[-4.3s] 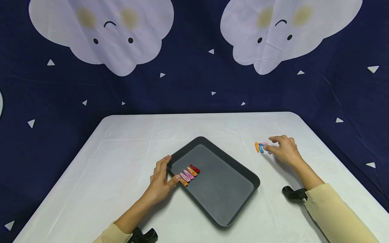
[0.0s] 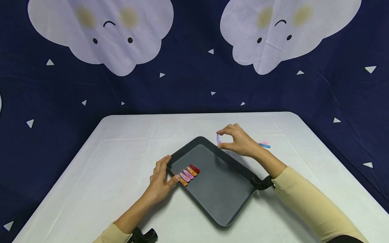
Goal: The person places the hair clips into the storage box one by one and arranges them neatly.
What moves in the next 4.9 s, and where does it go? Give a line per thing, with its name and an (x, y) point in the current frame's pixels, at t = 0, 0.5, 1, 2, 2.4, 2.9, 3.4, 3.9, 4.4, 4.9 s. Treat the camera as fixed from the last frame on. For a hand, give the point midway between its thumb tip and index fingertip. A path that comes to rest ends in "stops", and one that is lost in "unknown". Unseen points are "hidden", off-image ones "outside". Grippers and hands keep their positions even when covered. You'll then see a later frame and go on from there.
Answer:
purple hair clip: (219, 139) (206, 151) (200, 159) (198, 165) stops
right hand: (218, 140) (205, 151) (199, 160) (197, 166) (197, 166) (196, 167) (196, 167) (198, 164) (203, 155) (221, 145)

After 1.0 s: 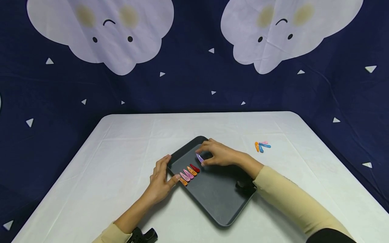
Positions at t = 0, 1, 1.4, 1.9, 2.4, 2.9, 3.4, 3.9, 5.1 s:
right hand: (199, 159) (198, 166) (197, 166) (196, 166) (197, 166) (198, 164) (203, 154) (222, 145) (258, 139)

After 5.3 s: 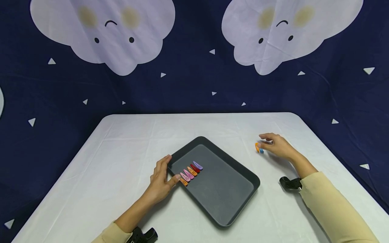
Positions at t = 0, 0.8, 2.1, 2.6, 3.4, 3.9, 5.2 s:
blue hair clip: (261, 151) (262, 149) (263, 149) (264, 149) (260, 145) (246, 140) (211, 145)
right hand: (260, 140) (263, 148) (265, 151) (265, 151) (259, 145) (247, 142) (210, 145)

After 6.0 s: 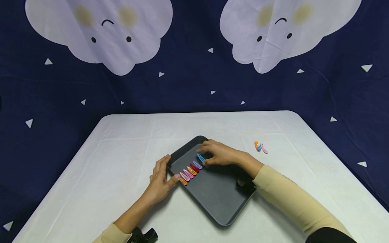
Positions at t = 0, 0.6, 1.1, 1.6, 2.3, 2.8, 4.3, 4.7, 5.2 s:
right hand: (200, 158) (199, 161) (199, 162) (199, 162) (199, 162) (206, 153) (256, 141) (262, 145) (265, 148)

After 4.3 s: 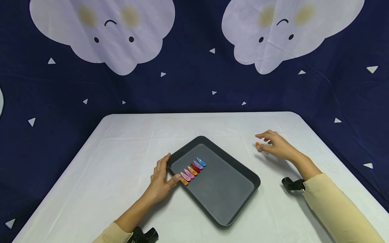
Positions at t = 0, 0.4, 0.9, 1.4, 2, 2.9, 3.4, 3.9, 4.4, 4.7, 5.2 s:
light pink hair clip: (265, 149) (265, 149) (266, 149) (265, 148) (265, 148) (264, 146) (257, 140) (248, 138) (237, 138) (230, 139) (217, 141)
right hand: (258, 142) (264, 146) (266, 149) (264, 148) (264, 149) (264, 145) (257, 141) (248, 139) (236, 139) (229, 140) (216, 142)

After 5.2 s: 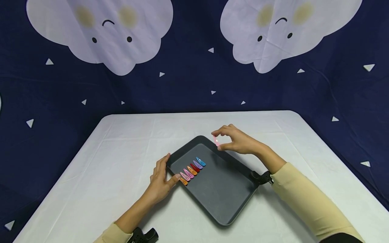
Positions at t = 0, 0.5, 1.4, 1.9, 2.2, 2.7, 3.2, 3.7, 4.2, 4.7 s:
light pink hair clip: (216, 141) (208, 146) (205, 152) (204, 157) stops
right hand: (216, 142) (208, 146) (204, 152) (203, 157) (203, 158) (203, 160) (202, 160) (202, 158) (203, 152) (210, 144)

